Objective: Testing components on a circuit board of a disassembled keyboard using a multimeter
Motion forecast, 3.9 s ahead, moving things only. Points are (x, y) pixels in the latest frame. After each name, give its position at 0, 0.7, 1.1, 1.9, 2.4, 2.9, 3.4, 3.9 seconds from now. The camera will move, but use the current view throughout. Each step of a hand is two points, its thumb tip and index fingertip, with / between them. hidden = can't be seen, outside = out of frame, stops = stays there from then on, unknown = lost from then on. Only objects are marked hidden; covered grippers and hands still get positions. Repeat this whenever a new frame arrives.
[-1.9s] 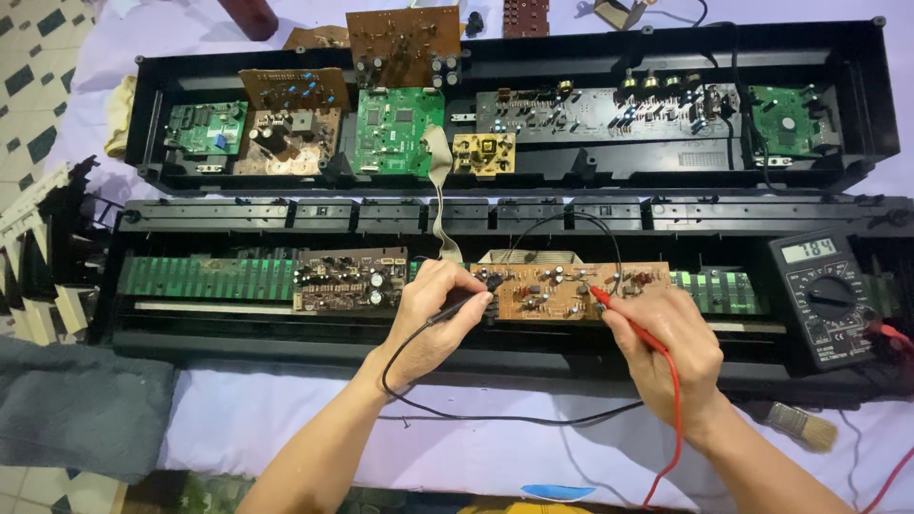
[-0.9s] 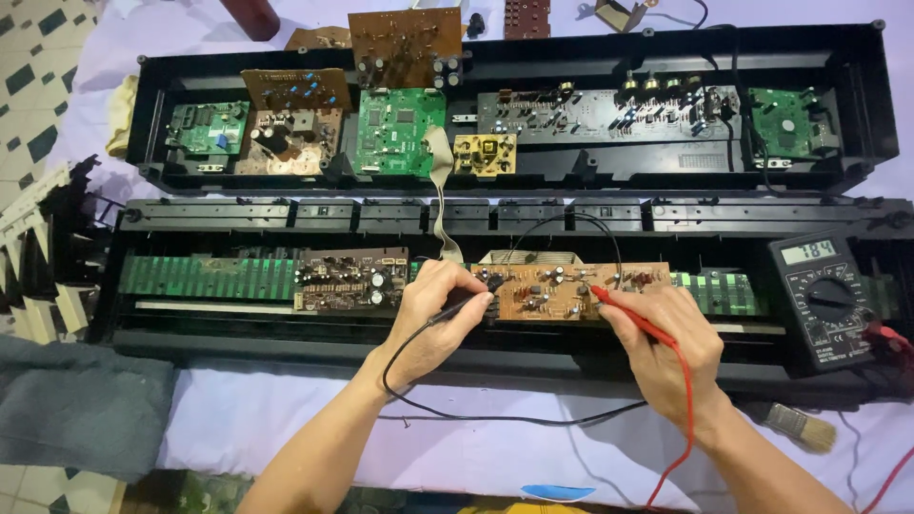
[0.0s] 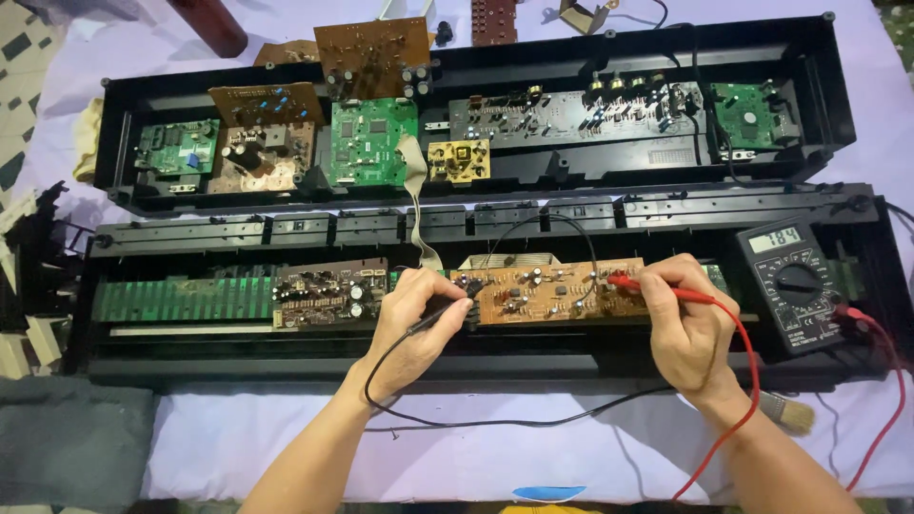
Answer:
right hand: (651, 269)/(640, 287) (647, 274)/(638, 290) (635, 277)/(628, 290) (660, 275)/(647, 288) (661, 273)/(646, 287) (663, 275)/(649, 292) (652, 274)/(638, 295) (651, 272)/(640, 293)

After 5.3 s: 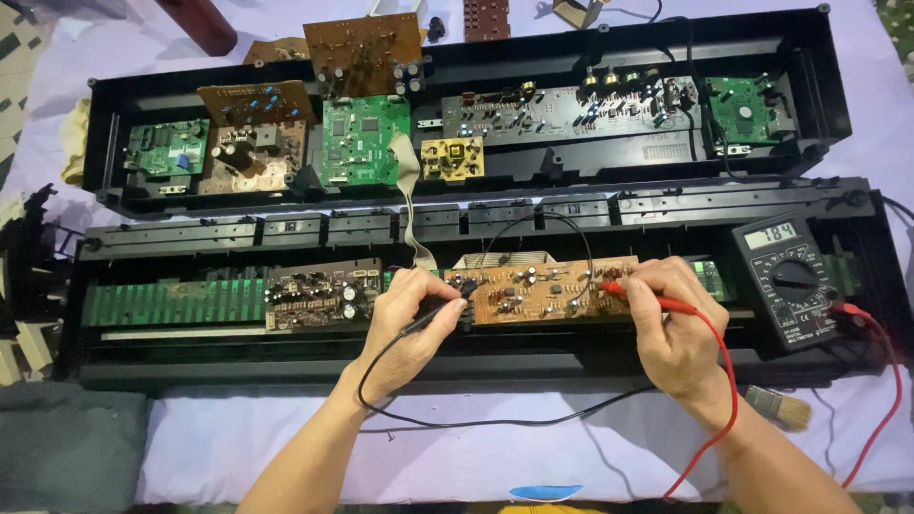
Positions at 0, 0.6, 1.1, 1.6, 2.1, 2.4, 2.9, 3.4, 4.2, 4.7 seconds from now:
red multimeter probe: (647, 297) (649, 300) (643, 302) (658, 302) (634, 321) (616, 337) (607, 334) (600, 341) (598, 333) (603, 333)
black multimeter probe: (436, 310) (435, 310) (437, 309) (437, 311) (477, 358) (488, 358) (488, 353) (497, 363) (500, 350) (498, 350)
left hand: (461, 302)/(456, 300) (461, 302)/(457, 300) (461, 303)/(456, 299) (461, 303)/(458, 301) (511, 351)/(504, 345) (516, 348)/(509, 347) (518, 342)/(511, 339) (523, 352)/(516, 353) (519, 347)/(512, 346) (518, 344)/(514, 344)
right hand: (635, 275)/(627, 294) (638, 278)/(628, 295) (628, 283)/(621, 297) (647, 281)/(634, 299) (617, 307)/(611, 312) (596, 323)/(591, 324) (586, 323)/(583, 323) (576, 332)/(576, 336) (573, 329)/(574, 325) (581, 322)/(581, 324)

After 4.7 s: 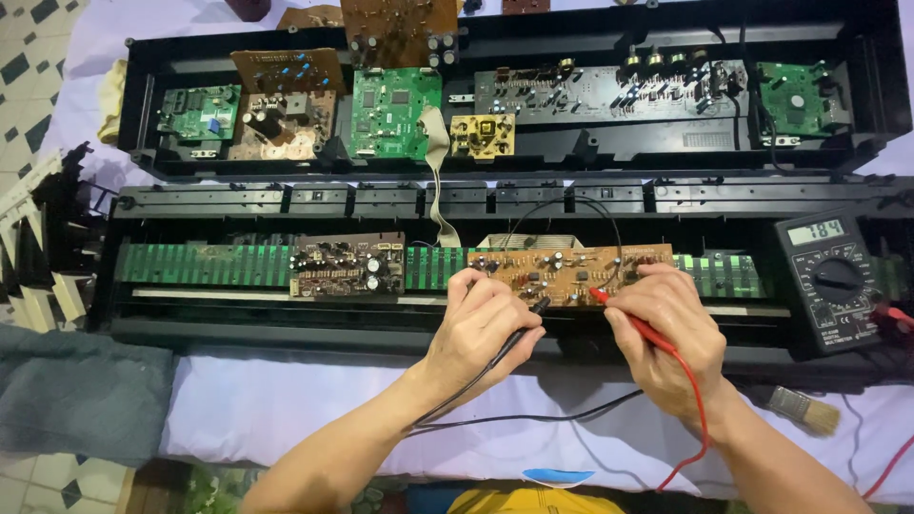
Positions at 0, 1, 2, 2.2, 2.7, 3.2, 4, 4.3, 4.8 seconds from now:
left hand: (542, 325)/(537, 325) (537, 327)/(528, 333) stops

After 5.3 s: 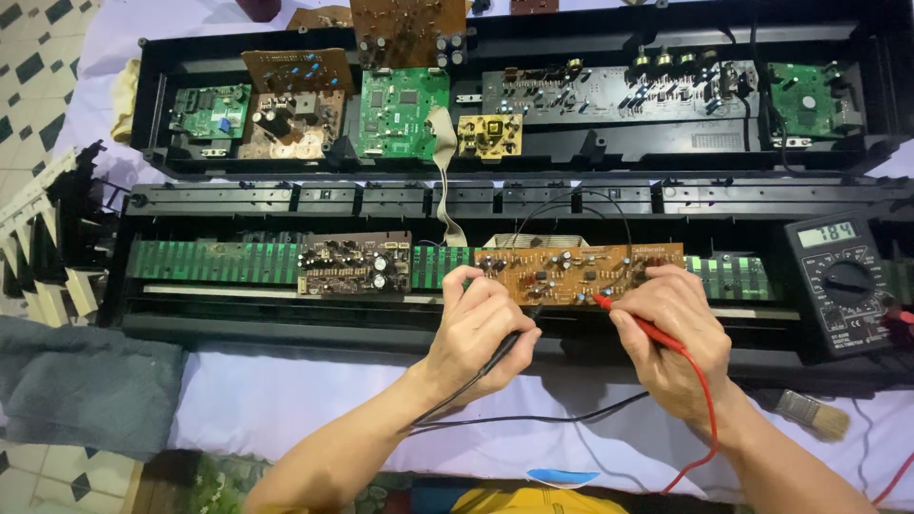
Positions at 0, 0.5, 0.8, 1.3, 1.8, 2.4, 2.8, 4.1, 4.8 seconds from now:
red multimeter probe: (637, 323) (636, 323) (636, 323) (650, 324) (639, 324) (695, 302) (734, 280) (716, 289) (720, 292)
black multimeter probe: (511, 340) (515, 336) (518, 334) (518, 337) (521, 344) (513, 324) (492, 315) (474, 306) (490, 322)
left hand: (536, 327)/(527, 333) (536, 324)/(527, 332) (540, 324)/(529, 330) (539, 329)/(531, 335) (547, 336)/(539, 337) (533, 319)/(522, 322) (514, 302)/(507, 313) (498, 293)/(492, 289) (518, 310)/(504, 319)
right hand: (613, 311)/(612, 313) (612, 312)/(610, 313) (611, 311)/(611, 313) (629, 310)/(624, 314) (617, 312)/(616, 313) (686, 280)/(673, 303) (732, 256)/(708, 281) (709, 263)/(699, 287) (716, 266)/(697, 290)

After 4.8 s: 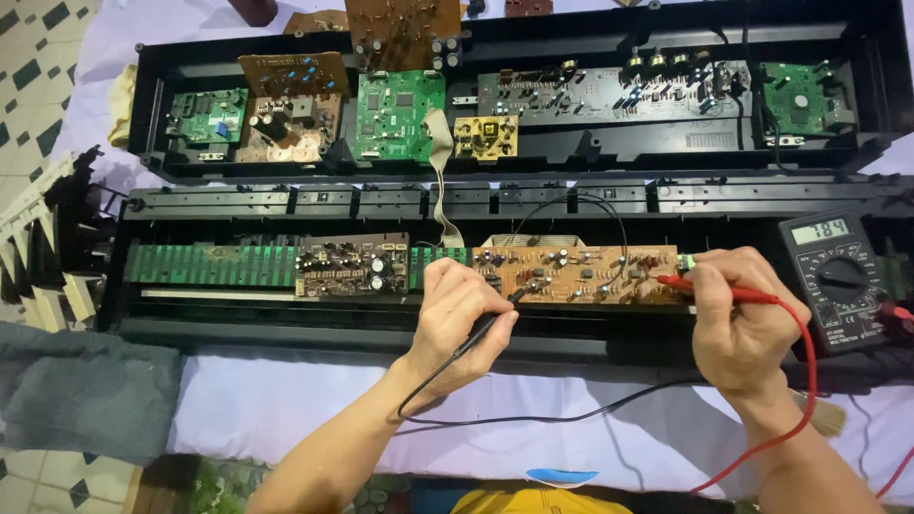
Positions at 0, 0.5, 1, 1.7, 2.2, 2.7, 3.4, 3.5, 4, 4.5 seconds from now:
red multimeter probe: (715, 290) (710, 289) (712, 287) (682, 294) (604, 322) (589, 322) (603, 322) (604, 321) (603, 311) (602, 311)
right hand: (711, 263)/(693, 288) (703, 264)/(678, 279) (709, 261)/(698, 279) (671, 273)/(671, 286) (592, 327)/(579, 310) (572, 323)/(563, 307) (584, 325)/(574, 312) (589, 323)/(578, 310) (589, 316)/(579, 302) (589, 312)/(579, 299)

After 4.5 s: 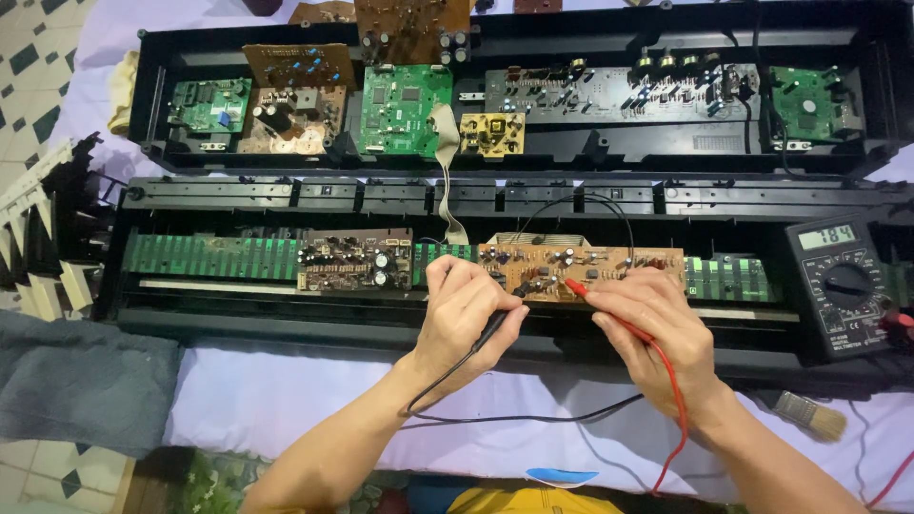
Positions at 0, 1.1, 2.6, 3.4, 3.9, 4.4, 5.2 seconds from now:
left hand: (526, 305)/(519, 306) (525, 304)/(517, 307) (518, 299)/(510, 302) (518, 297)/(511, 300) (520, 301)/(510, 304) (513, 301)/(498, 314) (517, 301)/(509, 308)

